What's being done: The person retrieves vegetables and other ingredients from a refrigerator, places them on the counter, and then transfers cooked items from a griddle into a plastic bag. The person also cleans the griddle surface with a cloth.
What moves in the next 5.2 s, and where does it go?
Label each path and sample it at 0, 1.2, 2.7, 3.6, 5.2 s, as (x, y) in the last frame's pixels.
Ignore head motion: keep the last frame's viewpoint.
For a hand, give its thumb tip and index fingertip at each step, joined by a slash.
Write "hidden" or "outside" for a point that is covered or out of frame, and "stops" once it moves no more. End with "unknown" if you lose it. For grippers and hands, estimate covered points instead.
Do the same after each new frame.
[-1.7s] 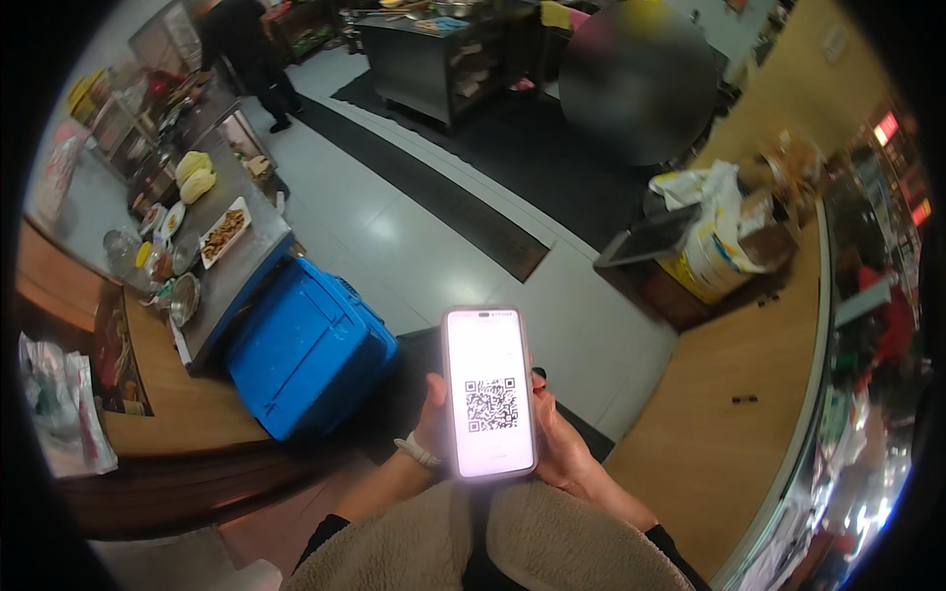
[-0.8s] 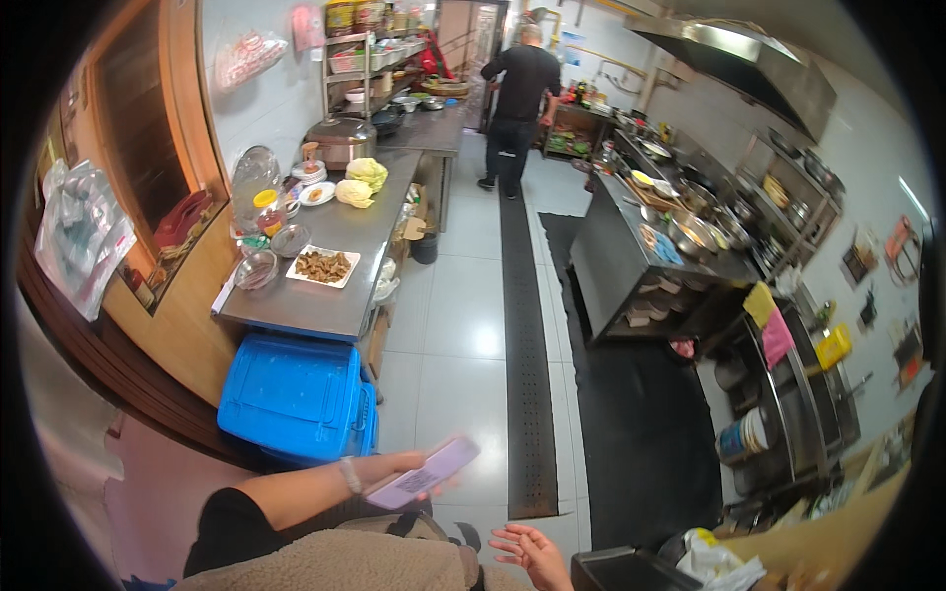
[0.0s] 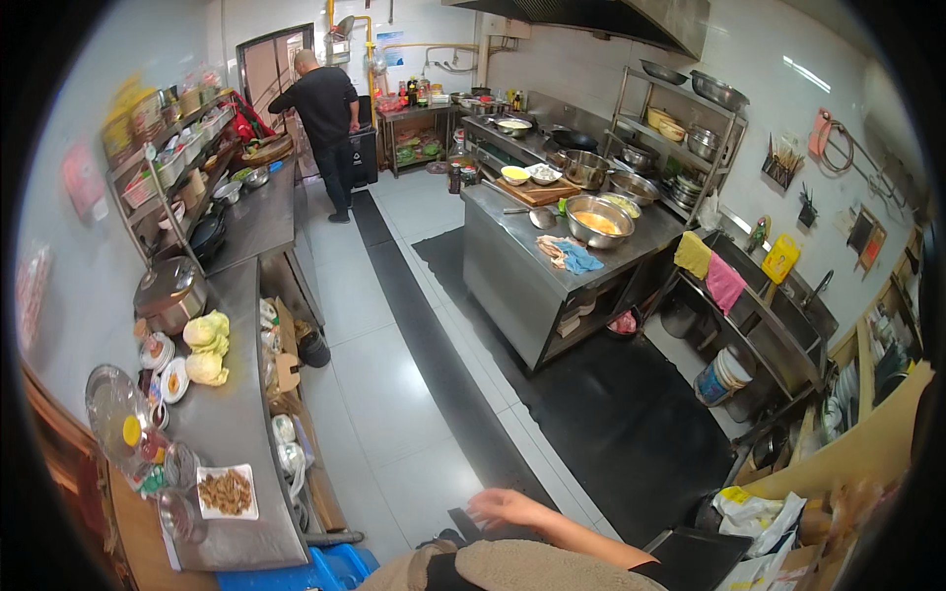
steel refrigerator door: (300, 293) (300, 293) (312, 250) hidden (392, 363)
left hand: (385, 566)/(392, 563) (403, 339)/(405, 350) (338, 177)/(341, 180) (347, 200)/(348, 202) (371, 257)/(372, 254)
right hand: (476, 506)/(470, 504) (437, 281)/(435, 290) (337, 189)/(335, 192) (340, 209)/(334, 212) (323, 258)/(325, 263)

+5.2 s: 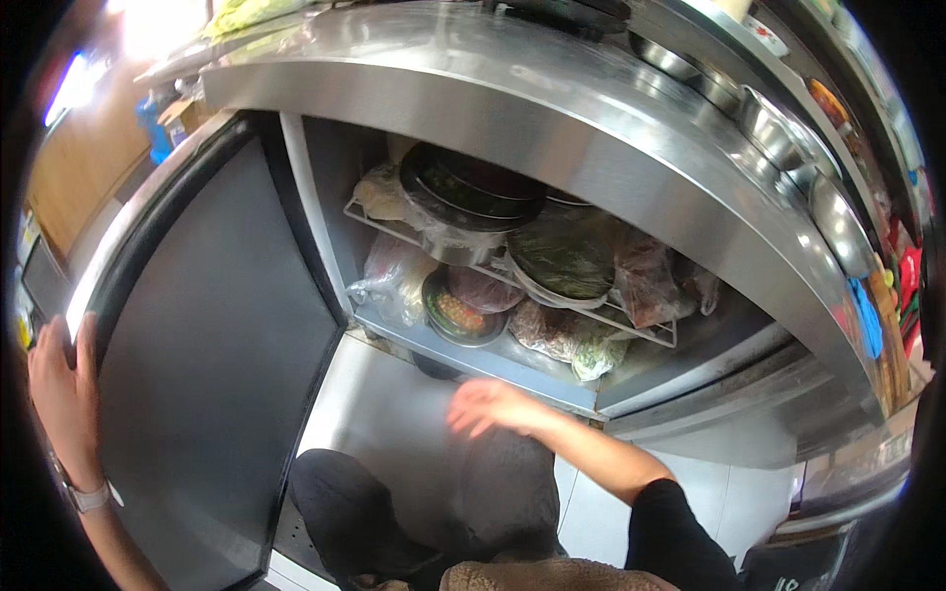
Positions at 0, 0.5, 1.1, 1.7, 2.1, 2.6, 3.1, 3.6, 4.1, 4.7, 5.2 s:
steel refrigerator door: (207, 369) (204, 358) (213, 344) (207, 349) (202, 351) (200, 353) (201, 358) (156, 426) (184, 355) (202, 331) (194, 340)
plastic-wrapped bowl of green vegetables: (565, 257) (559, 262) (580, 411) (843, 243) (851, 249) stops
stack of steel bowls with chopped peppers: (470, 192) (470, 192) (470, 192) (470, 192) (470, 192) (475, 187) (501, 210) (262, 299) (725, 63) (801, 145) (801, 145)
left hand: (71, 340)/(54, 321) (65, 330)/(59, 296) (87, 300)/(74, 288) (84, 292)/(68, 303) (79, 290)/(63, 305) (81, 280)/(65, 310) (86, 276)/(66, 306) (87, 270)/(69, 300) (84, 266)/(68, 291) (78, 278)/(66, 269) (477, 223)/(470, 223)
right hand: (458, 404)/(451, 406) (594, 293)/(584, 299) (668, 437)/(655, 449) (893, 284)/(888, 288) (534, 326)/(518, 328) (493, 211)/(488, 214) (544, 234)/(533, 234) (370, 247)/(340, 270) (814, 98)/(816, 109) (787, 411)/(741, 400) (579, 214)/(569, 216)

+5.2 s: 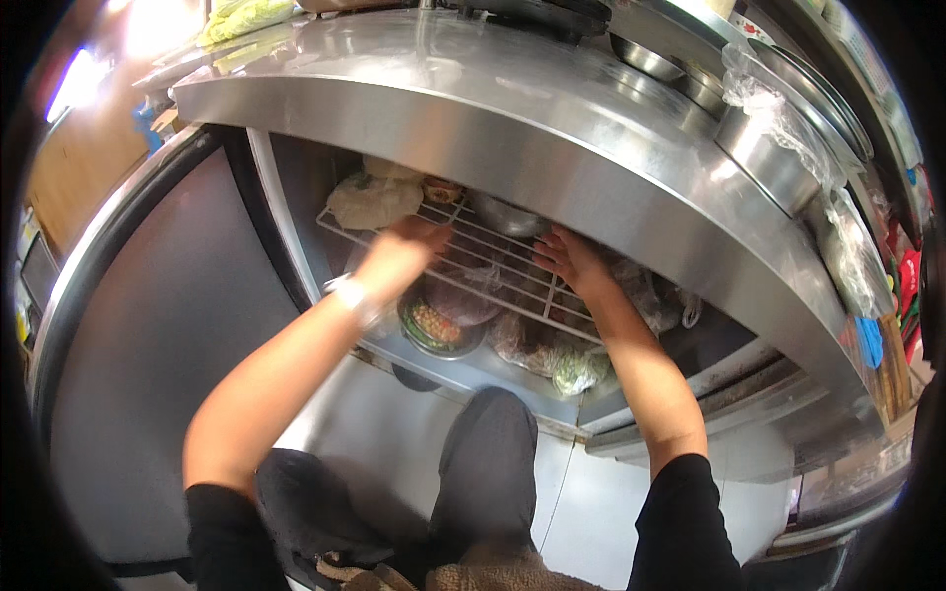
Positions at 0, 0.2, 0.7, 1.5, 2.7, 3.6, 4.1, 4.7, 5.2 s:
steel bowl topped with a white plate of dark food: (510, 216) (512, 224) (515, 238) (455, 226) (418, 239) (437, 225) (419, 236) (419, 242) (440, 230)
clear bag of pinkish food and greens: hidden hidden hidden hidden hidden (666, 411) (587, 312) hidden hidden
left hand: (443, 233)/(440, 232) (498, 190)/(508, 204) (463, 189)/(470, 195) (348, 225)/(355, 231) (357, 231)/(358, 238) (358, 225)/(364, 232) (361, 230)/(365, 236) (363, 226)/(365, 235) (366, 230)/(373, 237)
right hand: (559, 225)/(550, 227) (578, 224)/(570, 223) (596, 212)/(598, 208) (559, 245)/(568, 237) (615, 183)/(617, 171) (696, 365)/(674, 365) (601, 280)/(614, 265) (660, 197)/(673, 186) unknown

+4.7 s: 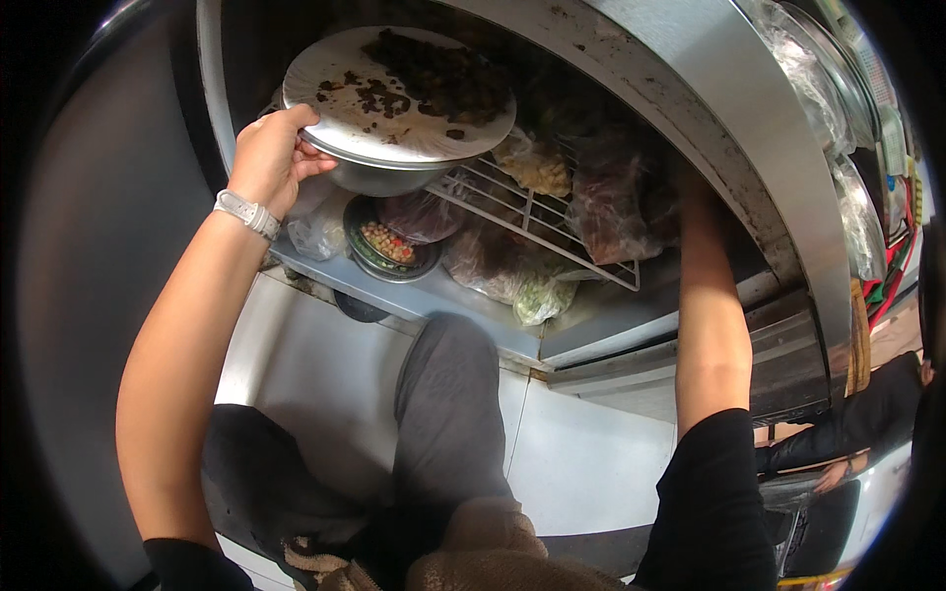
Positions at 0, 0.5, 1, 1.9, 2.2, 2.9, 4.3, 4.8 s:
steel bowl topped with a white plate of dark food: (399, 103) (410, 102) (399, 104) (402, 102) (392, 103) (400, 101) (426, 118) (477, 133)
left hand: (312, 108)/(313, 120) (316, 110)/(324, 122) (300, 116)/(312, 129) (309, 112)/(319, 123) (300, 119)/(308, 128) (307, 115)/(315, 126) (346, 123)/(340, 134) (425, 116)/(428, 122)

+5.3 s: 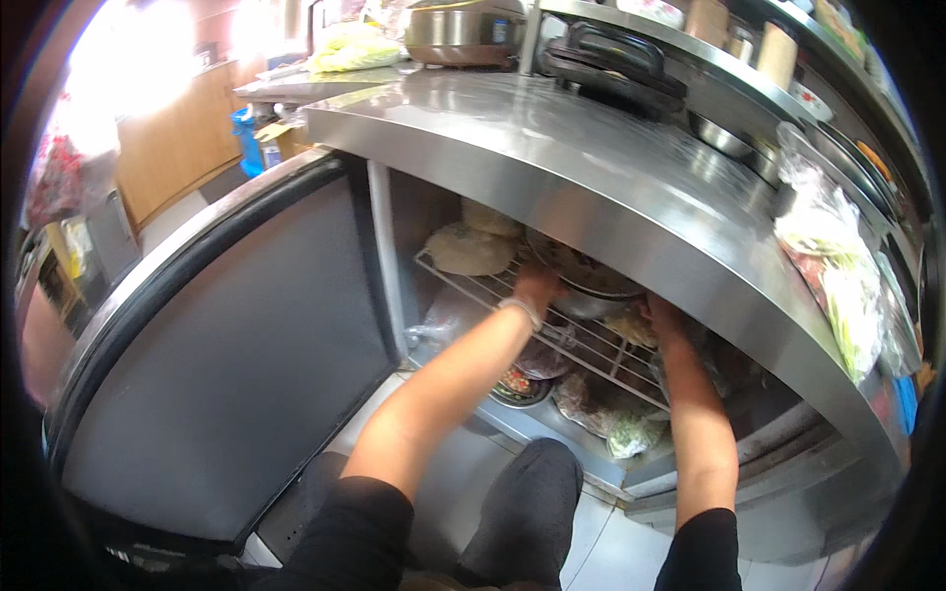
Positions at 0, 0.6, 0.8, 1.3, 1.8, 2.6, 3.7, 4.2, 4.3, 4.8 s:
steel refrigerator door: (229, 355) (229, 355) (229, 355) (242, 356) (254, 356) (258, 357) (272, 339) (263, 333) stops
steel bowl topped with a white plate of dark food: (587, 273) (604, 269) (574, 262) (589, 261) (593, 252) (592, 258) stops
clear bag of dark purple food: (544, 356) (544, 356) (544, 356) (544, 356) (544, 356) (544, 356) (567, 349) (632, 385) (634, 385) (612, 387)
left hand: (570, 267)/(572, 267) (594, 292)/(597, 295) (550, 291)/(549, 286) (249, 209)/(214, 194) (254, 219)/(212, 229) (259, 214)/(216, 225) (225, 214)/(194, 206) (183, 238)/(173, 197) unknown
right hand: (659, 279)/(652, 287) (672, 283)/(659, 287) (658, 293)/(642, 297) (612, 274)/(586, 290) (623, 260)/(599, 277) (616, 276)/(594, 296) (588, 337)/(609, 332) (637, 372)/(656, 361) stops

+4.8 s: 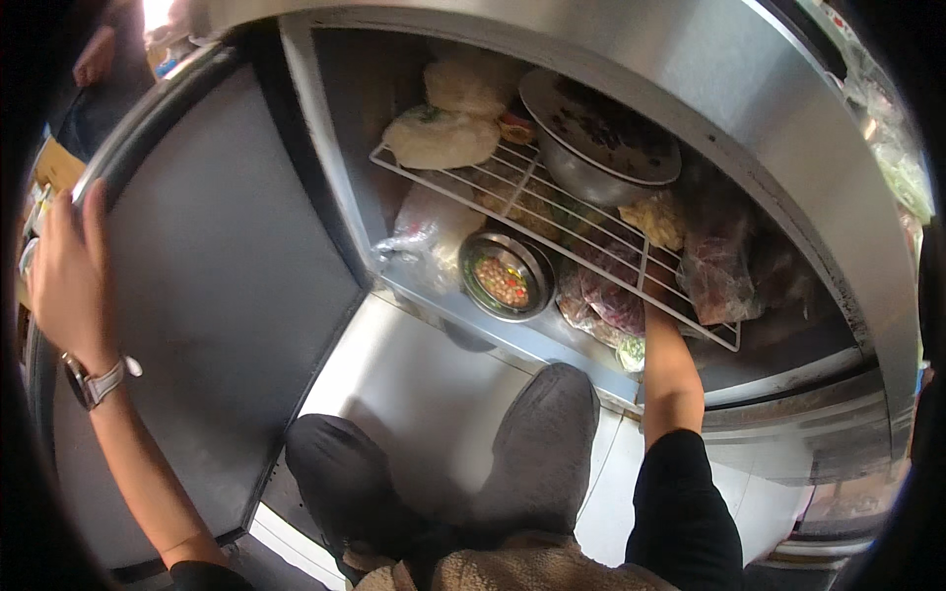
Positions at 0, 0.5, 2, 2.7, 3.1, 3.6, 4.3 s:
steel refrigerator door: (200, 295) (209, 307) (206, 314) (199, 330) (180, 384) (178, 387) (183, 369)
left hand: (91, 197)/(66, 193) (102, 174)/(71, 211) (101, 179)/(70, 214) (115, 165)/(84, 217) (135, 145)/(97, 187) (148, 132)/(104, 172) (142, 129)/(105, 177)
right hand: (633, 269)/(652, 254) (530, 312)/(517, 324) (514, 311)/(505, 319) (522, 340)/(519, 329) (514, 352)/(507, 351) (495, 387)/(504, 383) (490, 391)/(506, 396)

